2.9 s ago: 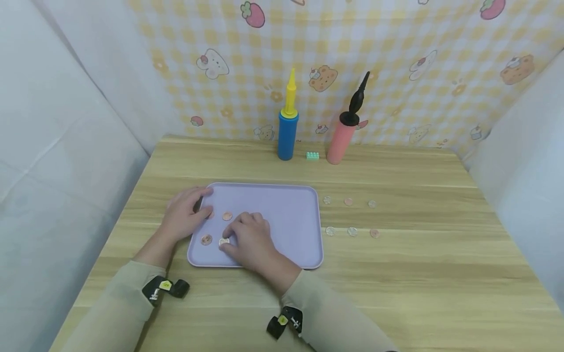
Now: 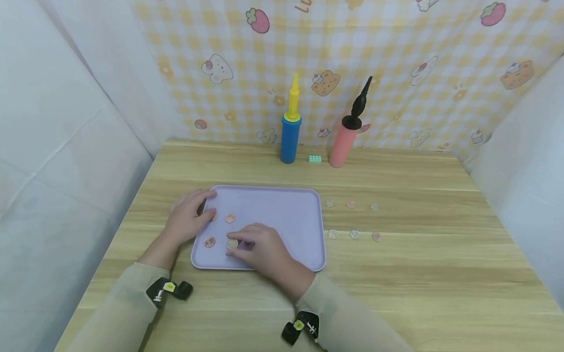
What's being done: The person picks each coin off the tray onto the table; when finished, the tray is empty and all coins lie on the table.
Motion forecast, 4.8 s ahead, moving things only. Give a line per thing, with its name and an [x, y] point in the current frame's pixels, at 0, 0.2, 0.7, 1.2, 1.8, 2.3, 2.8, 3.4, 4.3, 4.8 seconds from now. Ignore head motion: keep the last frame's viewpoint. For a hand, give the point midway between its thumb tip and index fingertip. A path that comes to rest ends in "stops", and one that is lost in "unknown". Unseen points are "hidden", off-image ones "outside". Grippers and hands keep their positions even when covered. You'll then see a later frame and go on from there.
silver coin: [233, 244] [235, 243] [256, 238] [285, 235] [324, 229] [367, 227] [392, 233] [398, 237] hidden hidden
right hand: [222, 245] [225, 247] [246, 242] [276, 238] [316, 233] [360, 229] [385, 235] [395, 239] [400, 236] [400, 234]

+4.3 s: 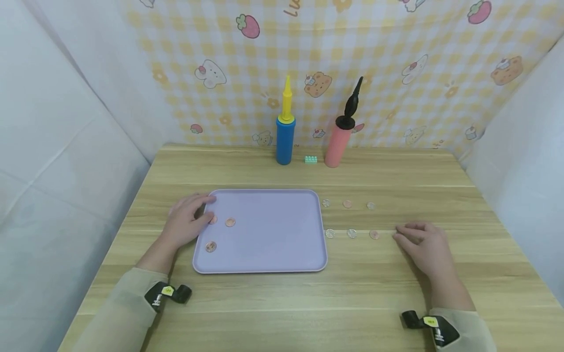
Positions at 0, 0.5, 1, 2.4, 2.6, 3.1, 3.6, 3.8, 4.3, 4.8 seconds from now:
right hand: [396, 234] [395, 232] [394, 228] [318, 206] [306, 206] [278, 216] [243, 230] [232, 229] [223, 229] [230, 228]

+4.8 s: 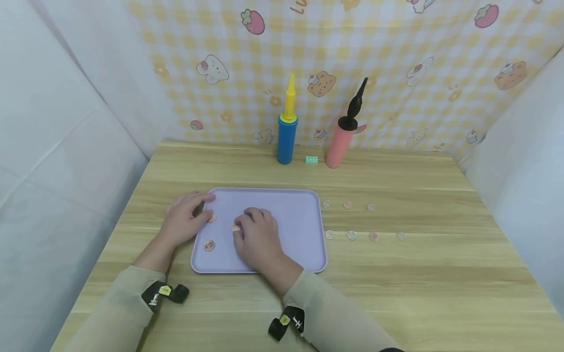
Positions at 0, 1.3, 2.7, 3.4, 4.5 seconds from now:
copper coin: [236, 228] hidden [232, 234] [243, 232] [298, 219]
right hand: [230, 228] [220, 239] [223, 236] [233, 236] [290, 222]

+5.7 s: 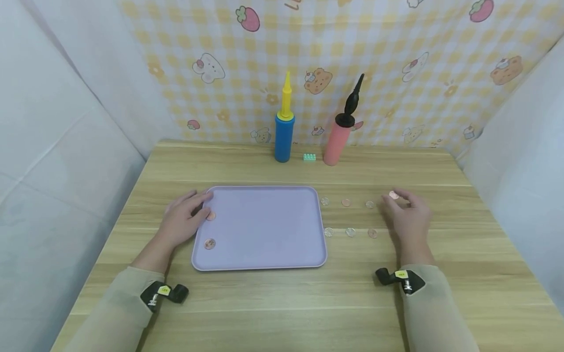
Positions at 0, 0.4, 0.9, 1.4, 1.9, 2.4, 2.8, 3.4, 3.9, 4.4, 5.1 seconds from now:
right hand: [388, 193] [394, 198] [390, 201] [388, 200] [389, 196] [387, 196] [362, 196] [306, 207] [280, 216] [252, 231] [209, 242]

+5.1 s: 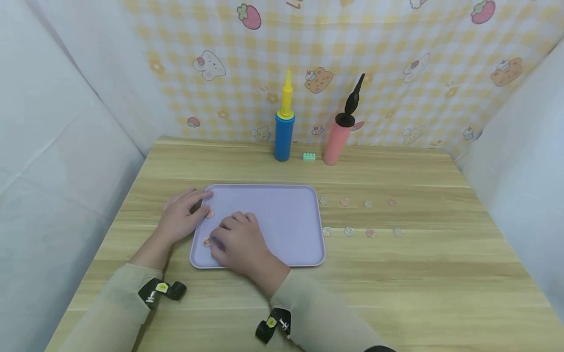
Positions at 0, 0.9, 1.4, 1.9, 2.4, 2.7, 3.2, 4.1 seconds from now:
tarnished copper coin: [208, 242] [208, 244] [209, 245] [209, 247] [209, 249] [208, 243] [207, 250] [228, 248]
right hand: [208, 240] [205, 245] [204, 251] [196, 253] [196, 252] [197, 246] [197, 255] [218, 255]

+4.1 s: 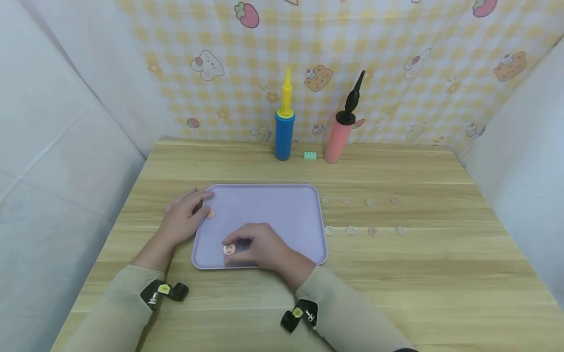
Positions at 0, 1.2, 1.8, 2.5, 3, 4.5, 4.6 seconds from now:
tarnished copper coin: [229, 249] [279, 227] [311, 224] [375, 197] [420, 196] hidden hidden
right hand: [219, 256] [270, 231] [303, 227] [367, 198] [414, 193] [420, 197] [422, 196]

